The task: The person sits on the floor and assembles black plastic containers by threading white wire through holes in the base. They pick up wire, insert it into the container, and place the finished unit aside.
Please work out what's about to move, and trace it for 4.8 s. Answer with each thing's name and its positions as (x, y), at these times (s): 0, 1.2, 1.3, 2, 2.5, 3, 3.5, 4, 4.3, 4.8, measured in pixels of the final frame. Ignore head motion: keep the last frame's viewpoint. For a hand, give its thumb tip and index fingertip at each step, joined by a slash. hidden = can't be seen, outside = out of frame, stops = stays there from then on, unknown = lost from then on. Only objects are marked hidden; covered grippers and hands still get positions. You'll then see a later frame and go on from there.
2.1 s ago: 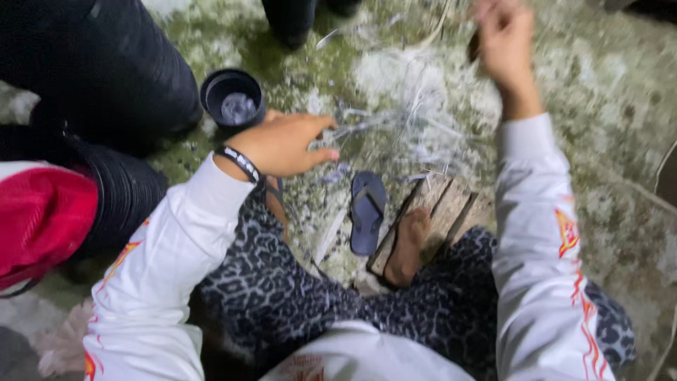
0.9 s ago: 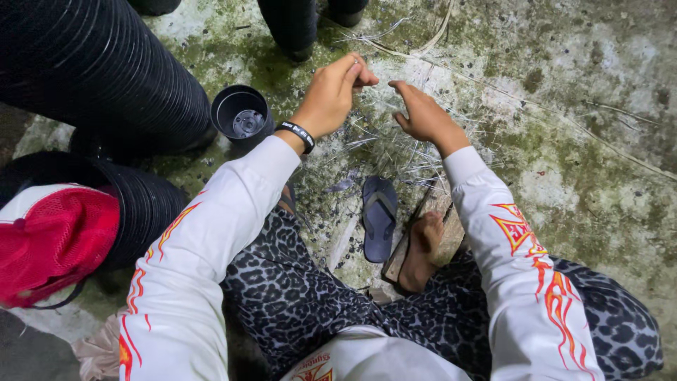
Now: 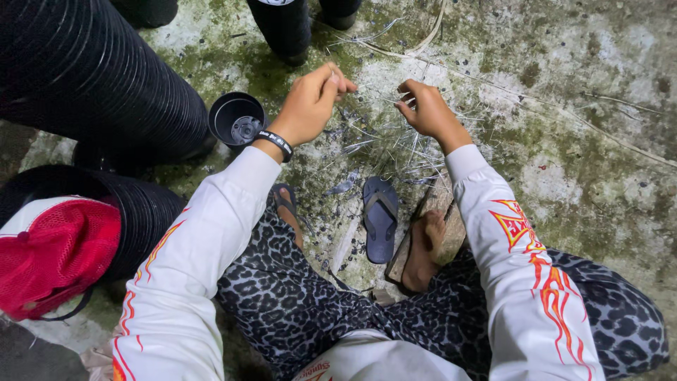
thin white wire strands: (376, 94) (387, 115) (387, 114) (385, 121) (387, 122) (385, 123) (382, 112) (376, 120) (379, 105) (380, 122)
left hand: (336, 75)/(340, 90) (367, 134)/(370, 138) (364, 133)/(368, 135) (357, 130)/(364, 133) (351, 133)/(364, 133) (368, 138)/(378, 130) (356, 120)/(368, 112) (361, 117)/(359, 127) (349, 90)/(354, 105) (337, 160)/(361, 151)
right hand: (396, 105)/(400, 94) (397, 101)/(400, 99) (398, 101)/(402, 100) (404, 118)/(401, 100) (407, 117)/(402, 103) (391, 126)/(388, 105) (397, 112)/(399, 107) (397, 105)/(405, 113) (395, 112)/(398, 109) (402, 109)/(402, 108)

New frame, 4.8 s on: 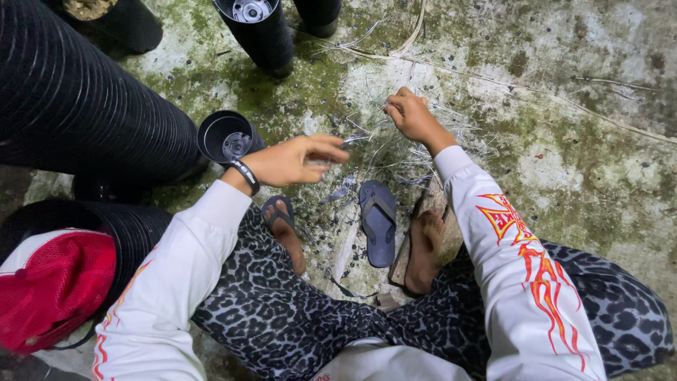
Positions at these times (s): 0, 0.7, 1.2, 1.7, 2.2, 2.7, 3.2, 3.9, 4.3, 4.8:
thin white wire strands: (365, 127) (360, 131) (356, 135) (331, 135) (376, 187) (338, 114) (325, 110) (336, 94) (320, 82) (279, 98)
left hand: (323, 169)/(346, 158) (346, 146)/(354, 157) (335, 152)/(338, 165) (315, 146)/(317, 159) (353, 192)/(355, 198) (320, 140)/(322, 158) (317, 132)/(320, 150) (315, 134)/(317, 153) (292, 120)/(294, 129) (224, 91)/(227, 96)
right hand: (388, 110)/(388, 110) (376, 114)/(377, 114) (387, 105)/(392, 111) (382, 114)/(387, 118) (434, 83)/(435, 87) (429, 45)/(426, 46) (391, 30)/(382, 41) (407, 33)/(396, 40) (409, 26)/(399, 39) (370, 102)/(368, 120)

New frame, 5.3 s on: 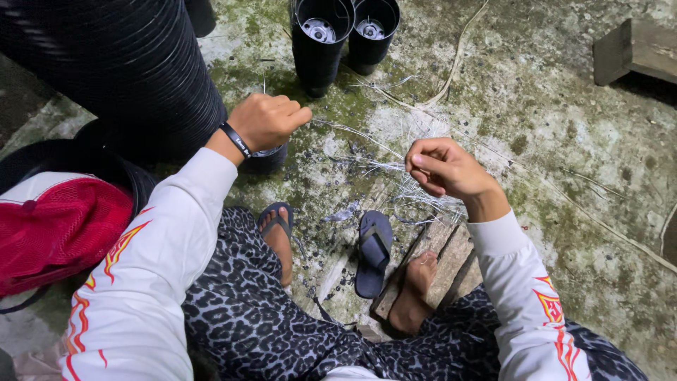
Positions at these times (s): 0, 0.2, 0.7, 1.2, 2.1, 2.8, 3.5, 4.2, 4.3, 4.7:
thin white wire strands: (354, 131) (356, 133) (374, 121) (420, 181) (414, 134) (371, 146) (367, 145) (372, 154) (374, 153) (391, 152)
left hand: (295, 112)/(298, 115) (293, 118)/(298, 119) (312, 108)/(314, 114) (362, 136)/(365, 138) (361, 144)/(368, 150) (368, 156)/(360, 151) (364, 124)/(356, 132) (382, 148)/(381, 142) stops
right hand: (417, 158)/(413, 170) (412, 151)/(405, 160) (434, 149)/(434, 163) (494, 223)/(488, 242) (463, 142)/(474, 118) (372, 155)/(374, 145) (369, 158)/(372, 156) (369, 162)/(368, 155) (369, 161)/(368, 154) (399, 153)/(405, 132)

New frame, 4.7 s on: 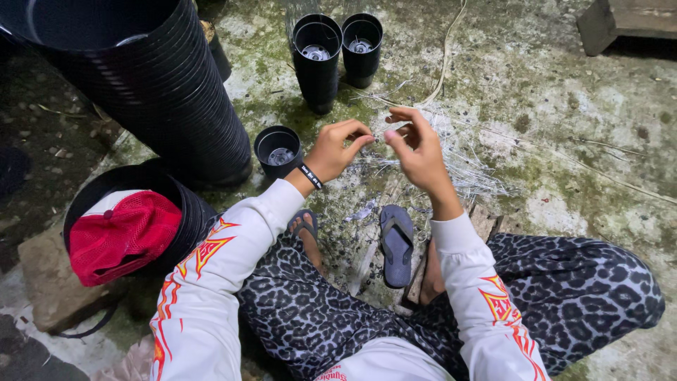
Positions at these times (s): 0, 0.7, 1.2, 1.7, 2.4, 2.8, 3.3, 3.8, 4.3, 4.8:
thin white wire strands: (379, 138) (386, 149) (348, 85) (333, 75) (320, 84) (317, 110) (301, 120) (293, 133) (305, 124) (322, 123)
left hand: (371, 138)/(369, 134) (374, 141)/(367, 137) (361, 120)/(367, 121) (344, 109)/(347, 113) (324, 90)/(325, 93) (306, 76)/(309, 80) (284, 73)/(287, 75) (266, 69)/(270, 68) (258, 55)/(262, 58) (290, 55)/(294, 56)
right hand: (385, 136)/(387, 118) (396, 137)/(397, 150) (373, 146)/(374, 144) (355, 157)/(358, 144) (347, 171)/(350, 162) (338, 181)/(342, 172) (335, 202)/(336, 198) (327, 227)/(327, 202) (337, 205)/(349, 185) (351, 173)/(336, 181)

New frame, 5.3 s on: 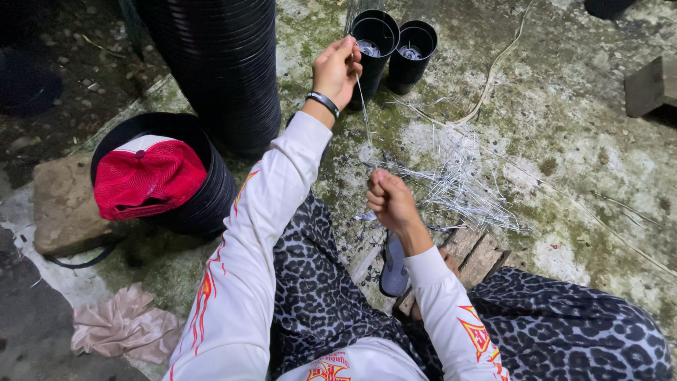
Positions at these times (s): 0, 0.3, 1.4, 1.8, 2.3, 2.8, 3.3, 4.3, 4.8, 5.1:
thin white wire strands: (364, 111) (361, 105) (387, 118) (385, 122) (357, 119) (378, 114) (371, 118) (362, 131) (362, 131) (363, 125)
left hand: (348, 40)/(351, 41) (347, 47)/(350, 53) (364, 34)/(389, 46) (363, 37)/(378, 48) (324, 40)/(335, 45) (348, 35)/(370, 33) (350, 33)/(361, 44) (358, 48)/(334, 67) (345, 49)/(331, 62) (340, 46)/(330, 60)
right hand: (379, 172)/(378, 182) (387, 173)/(383, 181) (402, 183)/(403, 193) (402, 179)/(397, 193) (381, 176)/(385, 183) (397, 174)/(395, 188) (387, 180)/(387, 197) (387, 196)/(385, 212) (385, 184)/(387, 199) (391, 179)/(395, 183)

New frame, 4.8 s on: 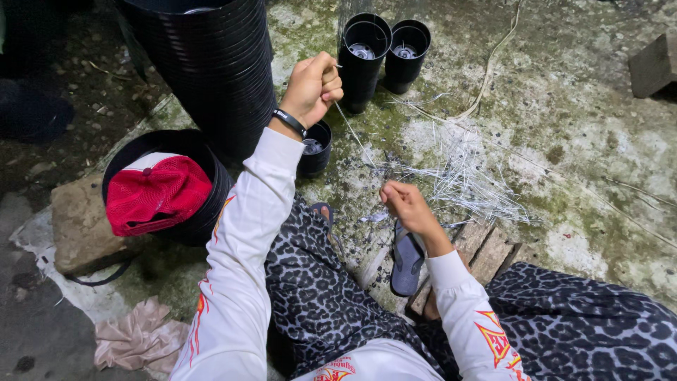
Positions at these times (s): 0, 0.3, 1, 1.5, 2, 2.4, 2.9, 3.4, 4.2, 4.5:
thin white wire strands: (357, 138) (357, 132) (362, 125) (425, 132) (454, 186) (443, 184) (442, 184) (441, 179) (410, 171) (423, 167)
left hand: (332, 59)/(320, 73) (328, 57)/(319, 71) (325, 56)/(319, 74) (377, 107)/(376, 95) (440, 202)/(440, 203) (438, 186)/(439, 185) (436, 186)/(433, 181) (437, 178)/(434, 173) (424, 133)/(421, 131) (426, 141)/(423, 138)
right hand: (384, 188)/(387, 203) (390, 182)/(394, 186) (408, 179)/(406, 175) (475, 166)/(472, 168) (477, 168)/(466, 166) (448, 179)/(448, 178) (447, 181)/(451, 183) (447, 178)/(447, 179) (398, 207)/(392, 204) (426, 189)/(422, 184)

